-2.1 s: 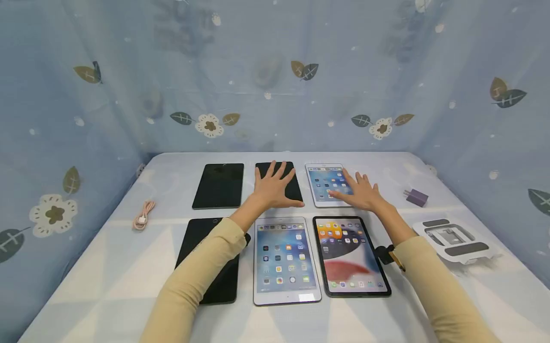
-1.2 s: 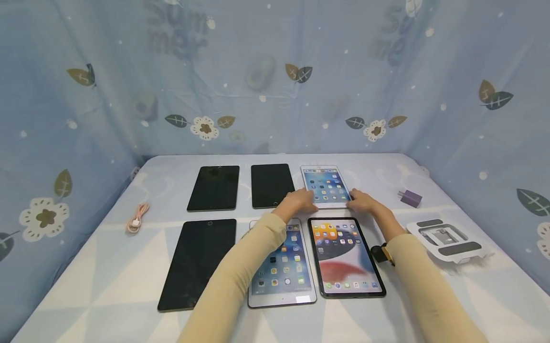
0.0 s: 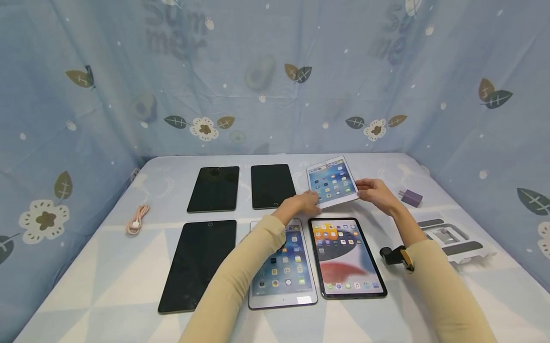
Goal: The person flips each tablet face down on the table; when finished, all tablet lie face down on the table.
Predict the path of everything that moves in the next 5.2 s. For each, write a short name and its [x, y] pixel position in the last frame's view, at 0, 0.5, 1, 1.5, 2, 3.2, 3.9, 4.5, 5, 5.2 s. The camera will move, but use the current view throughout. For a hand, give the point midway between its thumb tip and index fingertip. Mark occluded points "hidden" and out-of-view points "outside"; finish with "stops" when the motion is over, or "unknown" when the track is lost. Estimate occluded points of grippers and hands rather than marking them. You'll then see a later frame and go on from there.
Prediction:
white-front gold-back tablet: [333, 181] [337, 177] [333, 175] [331, 174] [326, 176] [313, 179] [318, 181] [321, 184] stops
left hand: [318, 200] [325, 201] [327, 203] [333, 195] [330, 171] [308, 181] [310, 193] [310, 204] [305, 205] [304, 205]
right hand: [354, 188] [356, 178] [349, 171] [345, 170] [333, 175] [315, 192] [322, 203] [330, 209] [332, 206] [334, 205]

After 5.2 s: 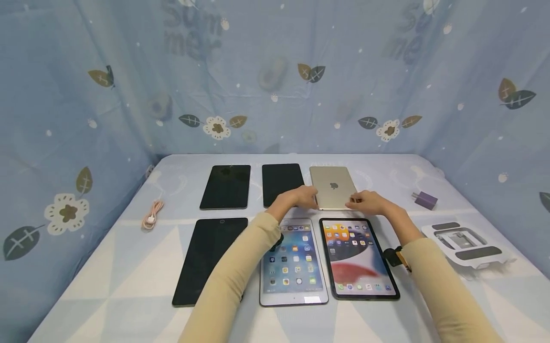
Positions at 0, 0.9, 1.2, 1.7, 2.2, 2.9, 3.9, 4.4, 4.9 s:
black-front gray-back tablet: [284, 184] [284, 184] [284, 184] [283, 184] [282, 179] [288, 177] [292, 177] [288, 177] [281, 177]
left hand: [315, 204] [276, 199] [268, 204] [268, 203] [270, 203] [282, 196] [291, 194] [286, 185] [276, 169]
right hand: [346, 206] [300, 182] [301, 188] [302, 198] [302, 188] [303, 180] [299, 174] [292, 176] [282, 190]

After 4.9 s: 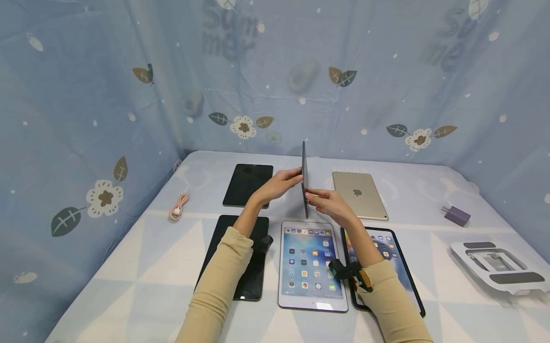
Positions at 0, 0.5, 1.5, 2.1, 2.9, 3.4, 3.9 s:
black-front gray-back tablet: [305, 179] [299, 180] [301, 183] [307, 189] stops
left hand: [301, 171] [291, 175] [284, 189] [288, 201] [289, 206] [262, 196] [236, 196]
right hand: [305, 193] [301, 198] [306, 204] [313, 209] [314, 209] [290, 206] [262, 207]

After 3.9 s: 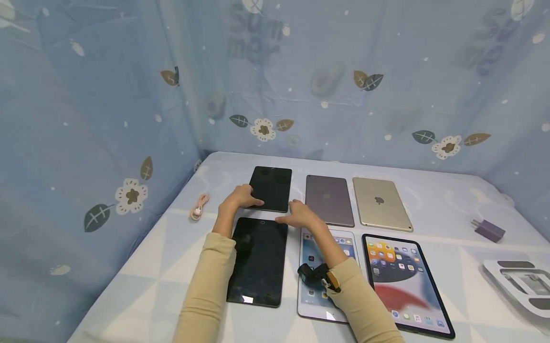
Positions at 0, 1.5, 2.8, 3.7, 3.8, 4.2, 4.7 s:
black-front gray-back tablet: [269, 188] [278, 182] [286, 179] [282, 179] [281, 179] [276, 178] [272, 178]
left hand: [255, 198] [273, 194] [285, 181] [281, 173] [277, 173] [269, 173] [258, 171]
right hand: [281, 211] [293, 190] [289, 180] [280, 194] [279, 195] [274, 199] [273, 204]

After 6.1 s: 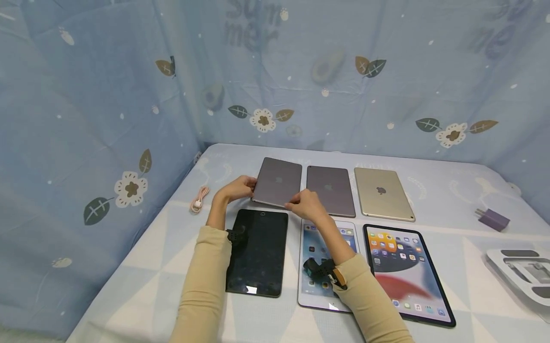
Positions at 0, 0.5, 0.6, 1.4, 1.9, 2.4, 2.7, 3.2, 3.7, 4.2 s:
black-front gray-back tablet: [255, 250] [255, 250] [255, 250] [255, 250] [255, 250] [254, 250] [255, 246] [260, 242] [265, 237] [270, 237]
left hand: [255, 187] [259, 190] [259, 194] [249, 220] [253, 225] [255, 225] [254, 217] [252, 217] [262, 219] [274, 217]
right hand: [284, 204] [284, 203] [284, 205] [283, 225] [280, 230] [280, 225] [283, 212] [282, 196] [283, 190] [282, 188]

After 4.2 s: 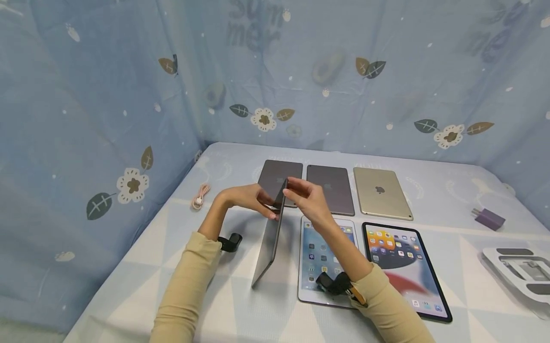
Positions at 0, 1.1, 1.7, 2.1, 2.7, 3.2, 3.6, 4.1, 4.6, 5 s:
black-front gray-back tablet: [271, 234] [258, 232] [265, 233] [263, 232] [257, 231] [252, 232] [252, 234] [254, 239] [255, 244] [256, 246]
left hand: [274, 215] [263, 202] [271, 206] [267, 196] [259, 189] [248, 192] [245, 198] [241, 208] [241, 213] [283, 216]
right hand: [284, 186] [264, 205] [271, 204] [270, 203] [267, 214] [265, 219] [269, 223] [276, 230] [277, 231] [294, 224]

